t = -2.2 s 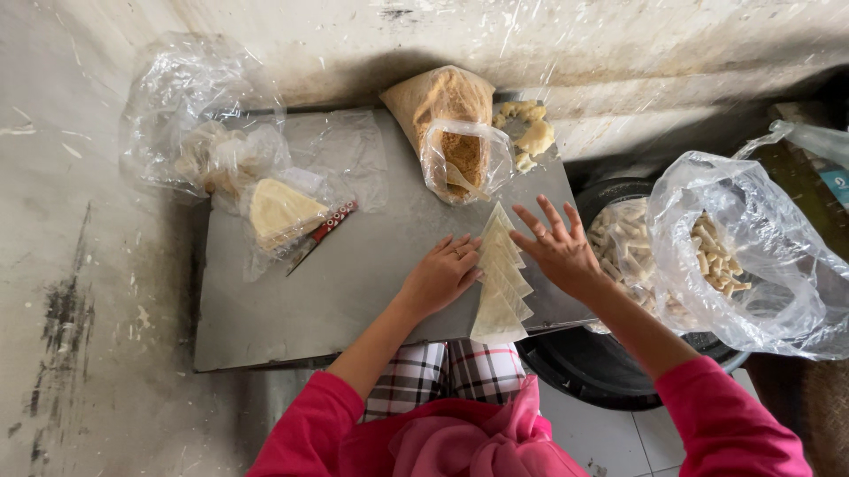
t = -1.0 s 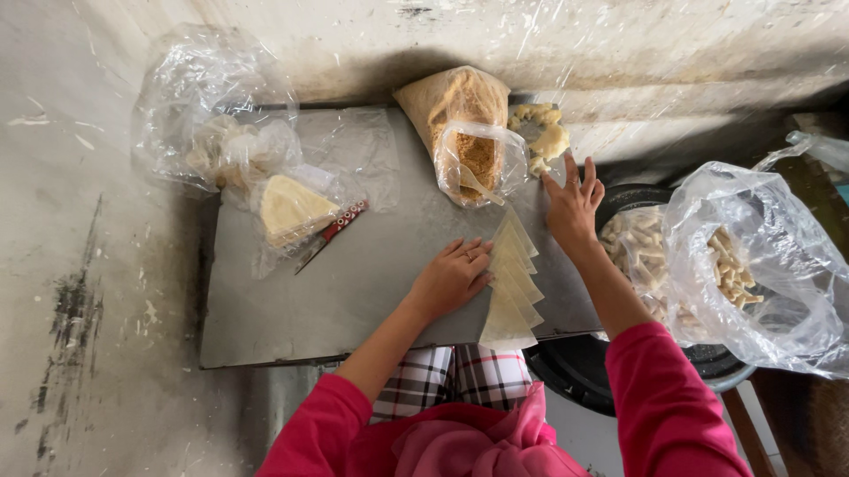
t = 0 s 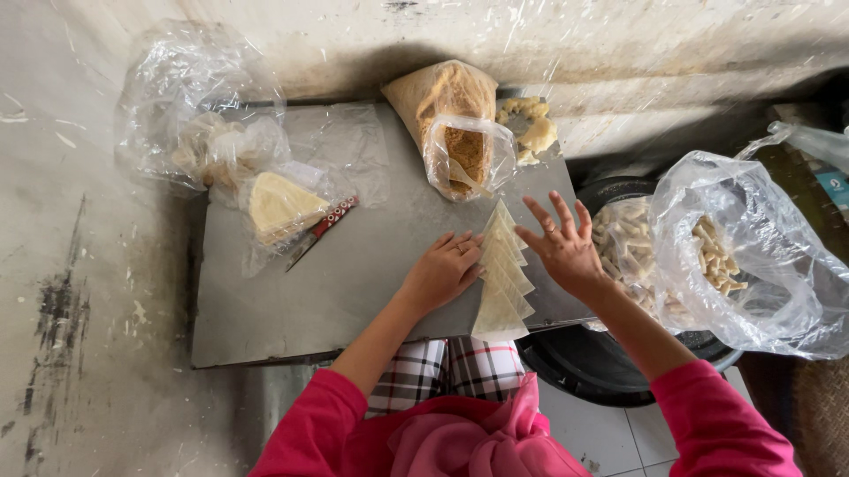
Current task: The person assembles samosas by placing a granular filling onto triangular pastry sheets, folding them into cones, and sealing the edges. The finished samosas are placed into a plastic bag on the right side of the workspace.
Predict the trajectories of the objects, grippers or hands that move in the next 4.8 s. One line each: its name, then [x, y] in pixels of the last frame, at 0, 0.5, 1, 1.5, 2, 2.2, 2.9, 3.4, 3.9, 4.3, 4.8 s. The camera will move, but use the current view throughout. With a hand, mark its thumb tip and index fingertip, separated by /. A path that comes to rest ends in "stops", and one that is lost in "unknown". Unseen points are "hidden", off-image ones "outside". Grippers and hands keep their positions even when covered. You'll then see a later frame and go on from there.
left hand: [480, 271]/[475, 258] [480, 272]/[474, 258] [480, 271]/[475, 257] [486, 275]/[476, 253] [486, 275]/[474, 256] [484, 275]/[478, 250] [484, 275]/[473, 249] [480, 274]/[479, 243] [487, 309]/[473, 262] stops
right hand: [551, 243]/[514, 231] [547, 211]/[499, 200] [551, 248]/[509, 220] [534, 272]/[496, 244] [551, 277]/[515, 238] [536, 295]/[498, 265] [542, 312]/[505, 294] [534, 306]/[508, 288] [533, 321]/[510, 291] [539, 324]/[502, 288] [545, 318]/[499, 297]

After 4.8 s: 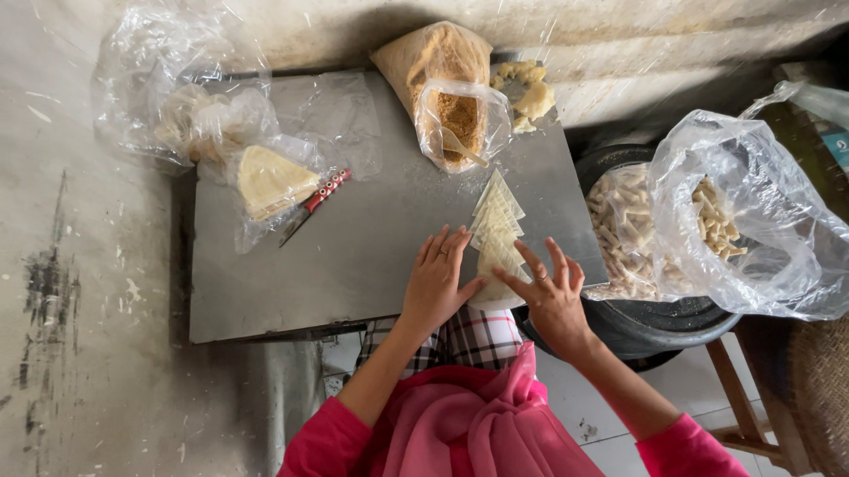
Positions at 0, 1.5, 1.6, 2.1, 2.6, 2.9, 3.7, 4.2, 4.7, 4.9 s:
triangular pastry sheet: [495, 290] [522, 183] [474, 189] [436, 241] stops
small translucent plastic spoon: [459, 146] [459, 146] [459, 146] [459, 146] [462, 126] [456, 138] [463, 145] [460, 140] [463, 147] [467, 144]
left hand: [484, 281]/[466, 233] [462, 260]/[453, 230] [434, 251]/[428, 227] [425, 248]/[407, 246] [424, 245]/[412, 243] [423, 247]/[408, 234] [424, 250]/[410, 236] stops
right hand: [542, 291]/[496, 270] [531, 190]/[545, 160] [487, 209]/[484, 186] [483, 189]/[492, 166] [484, 146]/[481, 138] [476, 145]/[473, 138] [495, 152]/[487, 148] [489, 148]/[482, 143] [493, 153]/[486, 148] [505, 156]/[496, 150]

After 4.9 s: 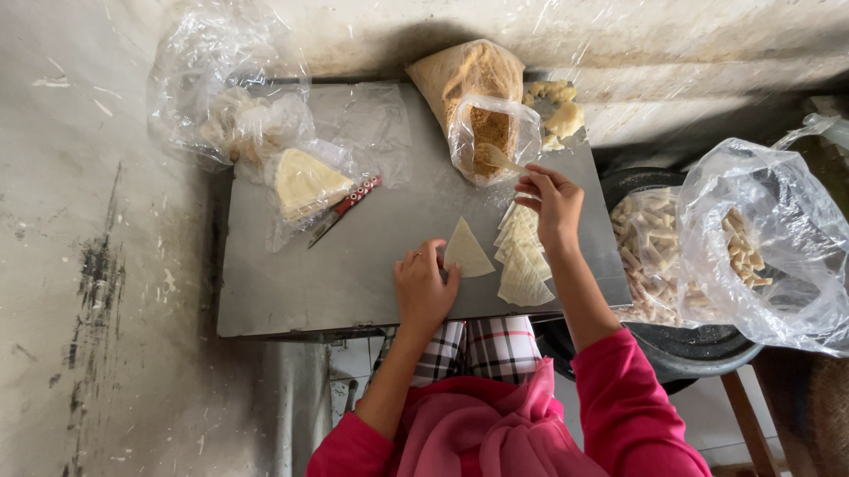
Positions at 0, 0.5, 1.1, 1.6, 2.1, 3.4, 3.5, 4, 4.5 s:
small translucent plastic spoon: [499, 159] [484, 250] [479, 255] [491, 249] [485, 256] [491, 161] stops
left hand: [456, 266]/[443, 245] [453, 269]/[443, 244] [464, 270]/[447, 243] [458, 264]/[448, 242] [454, 261]/[445, 240] [460, 274]/[453, 246] [460, 272]/[455, 251] [456, 246]/[454, 243] [461, 256]/[454, 254]
right hand: [537, 173]/[528, 167] [530, 260]/[522, 252] [521, 272]/[517, 263] [532, 270]/[527, 258] [530, 268]/[522, 259] [484, 266]/[489, 250] [479, 269]/[485, 249] [476, 251]/[479, 240] [476, 260]/[479, 249]

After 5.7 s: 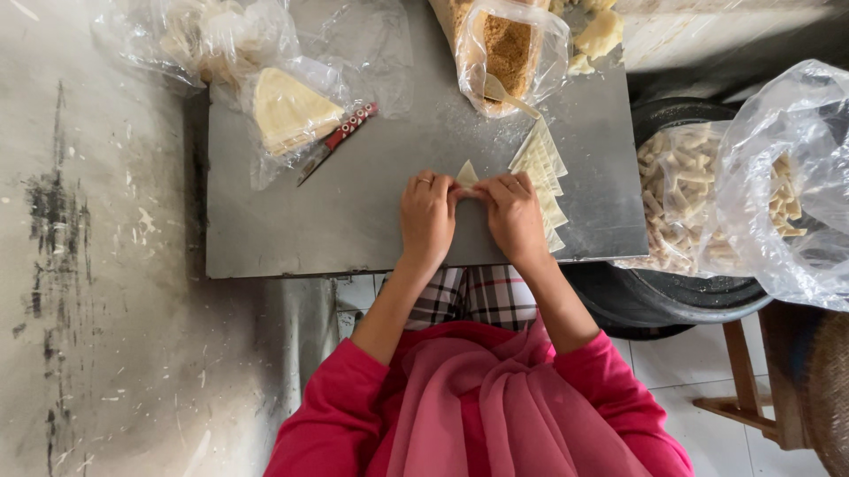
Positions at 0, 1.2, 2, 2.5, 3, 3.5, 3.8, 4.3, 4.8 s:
triangular pastry sheet: [554, 241] [554, 241] [554, 241] [565, 204] [466, 187] stops
small translucent plastic spoon: [501, 93] [501, 93] [501, 93] [501, 93] [501, 93] [500, 87] [529, 59] [505, 62] [498, 80]
left hand: [460, 189]/[452, 188] [446, 178]/[441, 166] [502, 224]/[507, 216] [498, 230]/[506, 219] [429, 187]/[420, 173] [450, 199]/[439, 197] [452, 197]/[441, 198] [454, 202]/[440, 184] [453, 203]/[439, 183]
right hand: [482, 193]/[479, 187] [480, 200]/[473, 177] [569, 252]/[571, 238] [590, 198]/[580, 197] [464, 225]/[455, 215] [518, 108]/[529, 91] [552, 91]/[551, 81] [518, 99]/[516, 83] [511, 111]/[512, 96]

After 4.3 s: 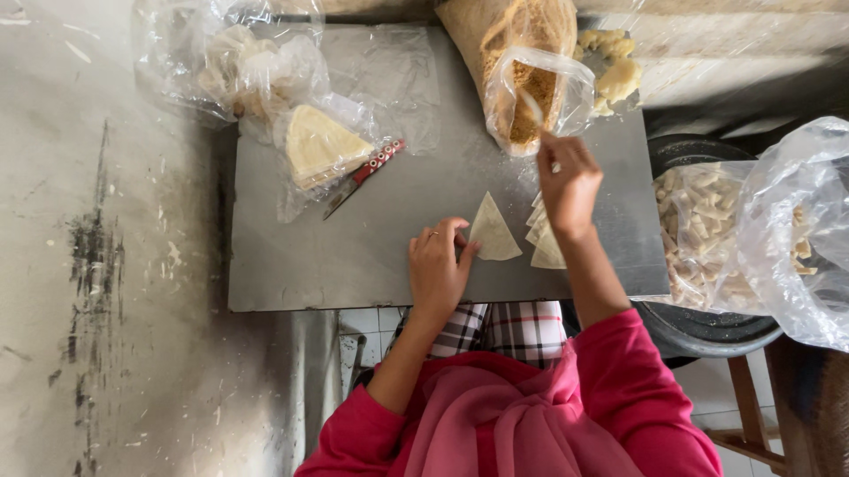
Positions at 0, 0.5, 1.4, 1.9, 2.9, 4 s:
small translucent plastic spoon: [533, 110] [525, 126] [542, 35] [534, 120] [536, 121] [508, 233]
right hand: [543, 145]/[543, 130] [536, 155]/[538, 141] [557, 67]/[549, 52] [563, 152]/[554, 130] [560, 139]/[555, 128] [545, 254]/[539, 237]

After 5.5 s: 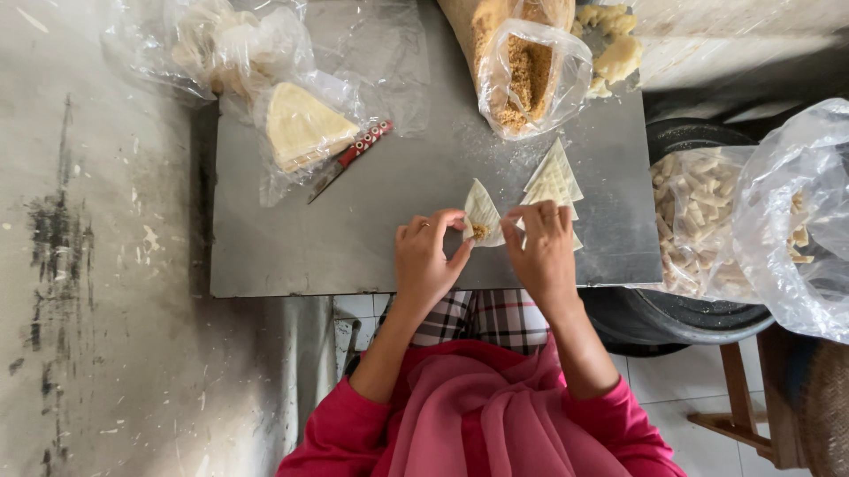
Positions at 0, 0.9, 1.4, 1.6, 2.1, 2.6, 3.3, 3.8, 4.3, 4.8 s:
triangular pastry sheet: [482, 221] [483, 219] [479, 209] [479, 211] [481, 210] [481, 206] [480, 220] [478, 225] [493, 201] [504, 185]
left hand: [469, 241]/[460, 215] [466, 236]/[468, 233] [468, 222]/[464, 217] [469, 221]/[464, 217] [469, 219]/[462, 220] [473, 213]/[461, 211] [471, 225]/[462, 223] [474, 235]/[469, 235] [478, 177]/[468, 164] [480, 185]/[472, 184]
right hand: [504, 222]/[513, 211] [489, 242]/[503, 219] [488, 223]/[500, 213] [491, 226]/[495, 219] [498, 221]/[502, 211] [496, 223]/[506, 214] [502, 227]/[502, 224] [499, 241]/[496, 228] [512, 194]/[503, 183] [520, 200]/[522, 182]

